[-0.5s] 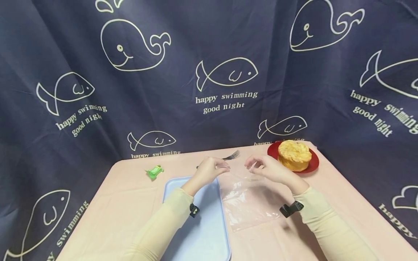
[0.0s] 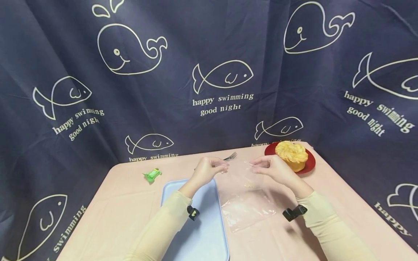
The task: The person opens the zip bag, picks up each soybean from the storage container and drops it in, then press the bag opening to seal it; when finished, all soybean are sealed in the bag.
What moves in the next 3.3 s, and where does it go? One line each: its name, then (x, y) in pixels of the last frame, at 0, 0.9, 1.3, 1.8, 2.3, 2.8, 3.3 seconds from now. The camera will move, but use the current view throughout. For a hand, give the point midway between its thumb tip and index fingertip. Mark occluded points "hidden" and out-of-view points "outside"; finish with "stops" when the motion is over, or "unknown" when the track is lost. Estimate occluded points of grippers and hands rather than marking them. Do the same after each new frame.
left hand: (232, 166) (252, 164) (254, 166) (250, 169) (234, 171) (223, 171) (220, 166)

